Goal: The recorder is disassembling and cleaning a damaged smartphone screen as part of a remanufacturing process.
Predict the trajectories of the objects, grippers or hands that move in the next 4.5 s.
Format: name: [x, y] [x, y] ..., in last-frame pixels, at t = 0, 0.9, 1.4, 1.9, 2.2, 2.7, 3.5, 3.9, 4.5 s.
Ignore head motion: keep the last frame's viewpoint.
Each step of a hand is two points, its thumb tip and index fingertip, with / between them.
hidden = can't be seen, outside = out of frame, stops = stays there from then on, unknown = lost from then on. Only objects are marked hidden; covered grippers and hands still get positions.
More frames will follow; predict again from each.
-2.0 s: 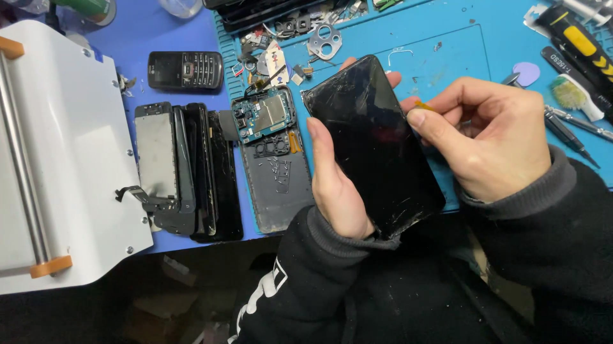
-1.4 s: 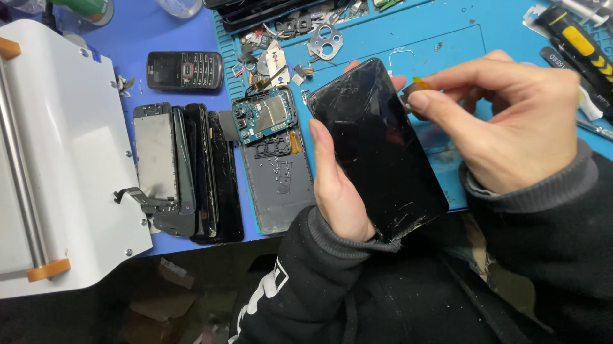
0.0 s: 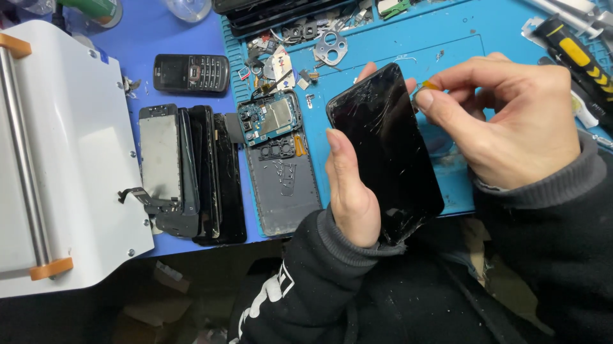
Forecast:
small razor blade with yellow tape: [424, 89] [429, 114] [433, 106] [426, 99] [425, 100] [426, 89] [422, 99] [421, 111] [421, 115]
left hand: [330, 127]/[371, 78] [322, 129]/[366, 78] [321, 129]/[370, 83] [328, 127]/[372, 82] [333, 129]/[374, 83] [334, 124]/[375, 66] [331, 130]/[369, 75] [329, 130]/[367, 76] [322, 124]/[365, 71]
right hand: [426, 98]/[429, 89] [429, 125]/[430, 118] [431, 114]/[434, 109] [424, 108]/[427, 101] [424, 107]/[427, 103] [422, 95]/[428, 95] [419, 109]/[425, 102] [424, 124]/[427, 106] [425, 124]/[433, 117]

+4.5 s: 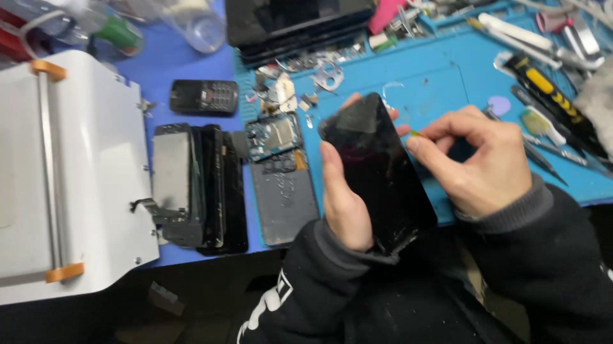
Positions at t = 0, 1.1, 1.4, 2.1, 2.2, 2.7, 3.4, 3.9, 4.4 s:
small razor blade with yellow tape: [412, 137] [453, 118] [446, 142] [409, 156] [408, 155] [416, 140] [413, 117] [409, 120] [412, 128]
left hand: [323, 143]/[361, 99] [311, 140]/[361, 102] [308, 140]/[359, 103] [314, 147]/[356, 107] [316, 147]/[356, 106] [321, 147]/[364, 107] [322, 140]/[370, 105] [326, 148]/[367, 108] [323, 150]/[365, 108]
right hand: [416, 144]/[423, 139] [453, 122]/[458, 122] [452, 150]/[459, 140] [419, 159]/[420, 147] [419, 159]/[420, 147] [424, 147]/[427, 136] [418, 125]/[420, 118] [412, 129]/[421, 125] [416, 138]/[419, 130]

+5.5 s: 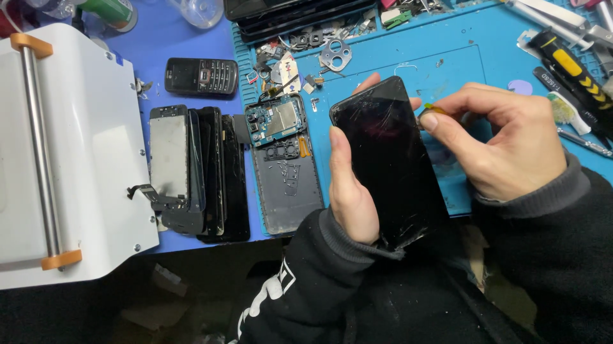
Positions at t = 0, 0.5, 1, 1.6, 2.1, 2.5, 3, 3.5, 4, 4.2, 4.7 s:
left hand: [330, 127]/[375, 86] [328, 117]/[380, 85] [327, 117]/[378, 84] [336, 128]/[380, 87] [334, 126]/[380, 90] [329, 120]/[380, 84] [325, 120]/[372, 71] [333, 122]/[381, 76] stops
right hand: [429, 122]/[431, 115] [433, 120]/[431, 114] [432, 118]/[433, 117] [433, 126]/[441, 119] [432, 121]/[431, 119] [434, 125]/[434, 117] [430, 127]/[431, 110] [433, 126]/[431, 122] [432, 133]/[435, 128] [432, 128]/[433, 124] [429, 130]/[430, 124]

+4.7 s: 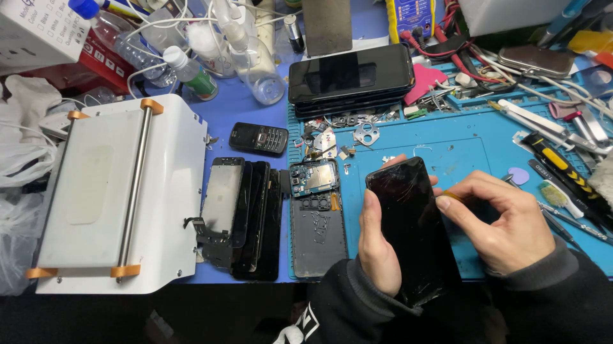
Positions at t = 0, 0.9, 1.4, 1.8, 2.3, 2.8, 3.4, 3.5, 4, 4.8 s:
small razor blade with yellow tape: [442, 194] [439, 203] [457, 194] [441, 204] [440, 198] [439, 198] [440, 198] [440, 198] [440, 201] [442, 203]
left hand: [364, 191]/[403, 160] [361, 193]/[398, 162] [350, 192]/[391, 162] [354, 193]/[394, 168] [356, 196]/[393, 174] [358, 196]/[395, 170] [359, 196]/[396, 170] [360, 196]/[397, 170] [362, 197]/[398, 171] [365, 197]/[402, 174]
right hand: [444, 206]/[445, 201] [443, 211]/[448, 209] [458, 203]/[459, 190] [453, 206]/[449, 199] [445, 202]/[448, 195] [443, 203]/[443, 197] [444, 202]/[445, 197] [444, 202]/[445, 198] [445, 207]/[446, 202] [447, 210]/[443, 207]

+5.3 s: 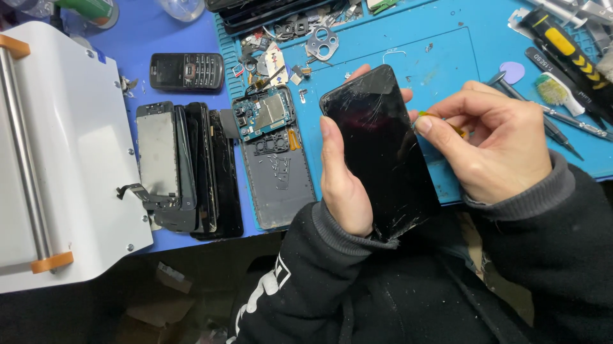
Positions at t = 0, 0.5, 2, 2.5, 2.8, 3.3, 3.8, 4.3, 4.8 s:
black smartphone with cracked screen: [381, 151] [381, 152] [378, 152] [375, 153] [381, 157] [381, 134] [383, 138] [383, 148] [385, 146]
small razor blade with yellow tape: [420, 117] [418, 113] [502, 81] [475, 112] [451, 126] [466, 113] [461, 102] [482, 90] [479, 103]
left hand: [320, 118]/[367, 80] [318, 118]/[366, 80] [306, 117]/[356, 83] [304, 114]/[356, 75] [308, 116]/[362, 69] [320, 111]/[366, 65] [312, 102]/[357, 51] [310, 108]/[360, 58] [314, 105]/[368, 59]
right hand: [420, 125]/[421, 121] [420, 120]/[423, 118] [511, 86]/[512, 83] [474, 112]/[481, 101] [457, 130]/[460, 116] [473, 116]/[477, 107] [463, 104]/[473, 89] [480, 97]/[507, 59] [487, 97]/[487, 93]

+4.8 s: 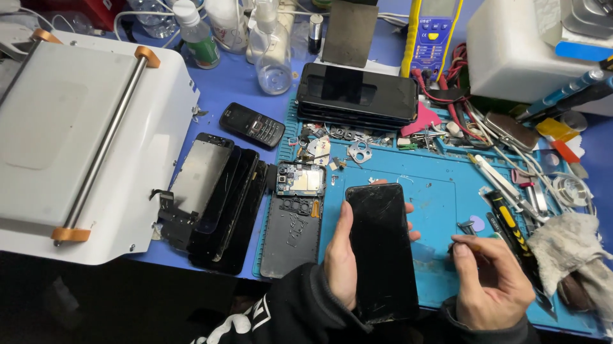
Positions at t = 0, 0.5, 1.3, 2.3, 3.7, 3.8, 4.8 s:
small razor blade with yellow tape: [454, 247] [446, 248] [460, 262] [467, 252] [466, 259] [466, 258] [429, 260]
left hand: [341, 201]/[387, 186] [344, 204]/[390, 189] [346, 214]/[390, 203] [345, 214]/[385, 201] [344, 212]/[390, 213] [343, 212]/[386, 210] [351, 219]/[389, 213]
right hand: [461, 245]/[461, 242] [448, 249]/[451, 235] [463, 257]/[470, 259] [459, 252]/[484, 239] [462, 263]/[471, 266] [468, 266]/[476, 264] [432, 261]/[434, 261]

